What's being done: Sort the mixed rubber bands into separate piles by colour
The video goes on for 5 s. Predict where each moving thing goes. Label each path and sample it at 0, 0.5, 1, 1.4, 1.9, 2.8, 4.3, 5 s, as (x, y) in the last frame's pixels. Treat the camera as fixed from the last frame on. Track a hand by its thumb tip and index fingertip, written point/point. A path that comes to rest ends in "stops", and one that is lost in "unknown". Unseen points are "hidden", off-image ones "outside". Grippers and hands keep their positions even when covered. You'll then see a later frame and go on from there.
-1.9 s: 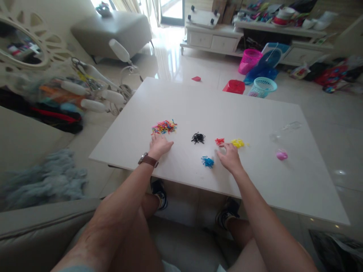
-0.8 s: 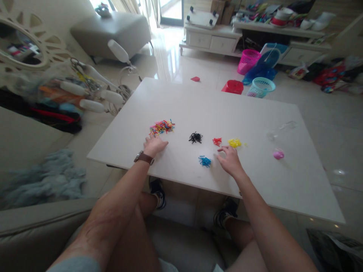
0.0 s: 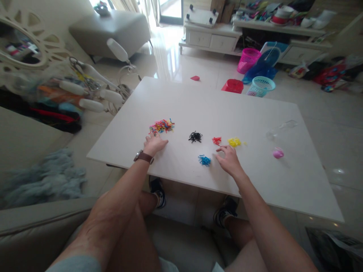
yellow rubber band: hidden hidden hidden (185, 136) (204, 153) (207, 154) (207, 153) (236, 144)
left hand: (167, 142)/(158, 134) (169, 140)/(159, 133) (168, 132)/(167, 130) (185, 136)/(184, 135) (204, 155)/(204, 153) (208, 157)/(206, 154) (207, 153)/(205, 152) (199, 149)/(200, 147)
right hand: (216, 154)/(216, 152) (216, 154)/(215, 152) (215, 154)/(214, 152) (213, 154)/(212, 152) (209, 151)/(207, 147) (210, 154)/(208, 155) (208, 155)/(206, 155) (229, 150)/(232, 143)

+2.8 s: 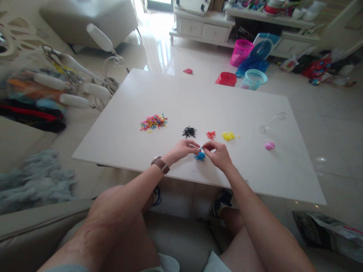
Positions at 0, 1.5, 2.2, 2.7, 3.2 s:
yellow rubber band: (201, 149) (201, 147) (229, 138) hidden hidden
left hand: (202, 152)/(201, 149) (202, 148)/(199, 147) (193, 144)/(194, 142) (191, 143)/(193, 142) (175, 138)/(170, 131)
right hand: (204, 149)/(202, 150) (202, 149)/(200, 150) (223, 144)/(226, 136) (214, 142)/(218, 136) (215, 142)/(216, 136)

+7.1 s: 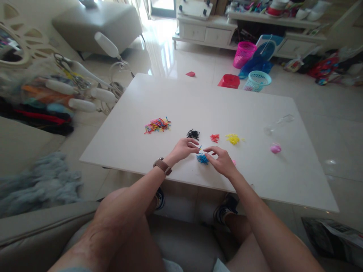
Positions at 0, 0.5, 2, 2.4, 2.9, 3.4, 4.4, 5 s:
left hand: (200, 151)/(199, 146) (203, 153)/(202, 149) (194, 156)/(200, 152) (178, 144)/(175, 135) (171, 143)/(166, 132) (172, 139)/(165, 129) (169, 136)/(167, 138) (158, 128)/(156, 127)
right hand: (206, 154)/(203, 152) (205, 154)/(201, 153) (233, 143)/(237, 137) (229, 144)/(230, 139) (228, 145)/(228, 141) (227, 146)/(227, 142) (223, 148)/(222, 144) (223, 148)/(222, 145)

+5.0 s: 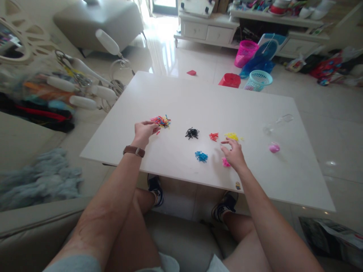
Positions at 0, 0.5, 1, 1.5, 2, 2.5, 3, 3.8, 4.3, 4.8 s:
yellow rubber band: hidden (192, 139) (199, 148) (198, 150) stops
left hand: (158, 126)/(156, 125) (194, 140)/(190, 139) (200, 150)/(198, 147) stops
right hand: (222, 147)/(221, 144) (212, 149)/(210, 147) (204, 156)/(199, 151) (216, 147)/(215, 140) (213, 145)/(211, 142) (200, 153)/(197, 153) (201, 152)/(199, 153) (202, 152)/(201, 153) (203, 152)/(201, 153) (199, 154)/(197, 154)

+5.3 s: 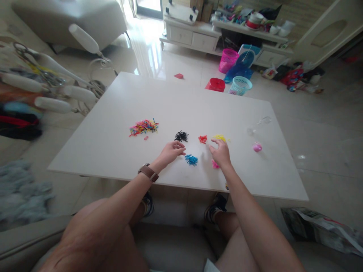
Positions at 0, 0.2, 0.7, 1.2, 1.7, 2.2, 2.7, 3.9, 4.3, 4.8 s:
red rubber band: (146, 138) (146, 138) (159, 140) (172, 141) (186, 143) (188, 147) (188, 147) (205, 141) hidden hidden
yellow rubber band: (212, 141) (221, 140) hidden hidden hidden hidden hidden hidden hidden hidden
left hand: (187, 148)/(184, 149) (184, 148)/(183, 148) (165, 145)/(157, 140) (159, 143)/(155, 142) (179, 152)/(188, 147) (183, 156)/(192, 151) (183, 156)/(192, 150) (180, 153)/(184, 150) (163, 144)/(157, 140) (164, 145)/(159, 133)
right hand: (210, 145)/(209, 140) (217, 145)/(219, 139) (217, 144)/(218, 139) (217, 143)/(218, 139) (198, 151)/(195, 145) (192, 157)/(188, 150) (192, 157)/(188, 150) (203, 151)/(202, 144) (202, 152)/(201, 147) (201, 152)/(200, 147)

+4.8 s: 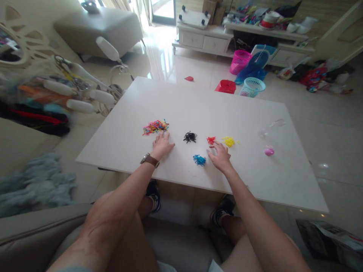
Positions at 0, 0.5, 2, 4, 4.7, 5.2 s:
left hand: (173, 144)/(170, 133) (172, 142)/(170, 134) (176, 142)/(173, 132) (196, 142)/(190, 145) (191, 142)/(188, 141) (190, 141)/(188, 138)
right hand: (209, 153)/(209, 148) (208, 153)/(208, 149) (206, 156)/(205, 153) (230, 144)/(231, 140) unknown

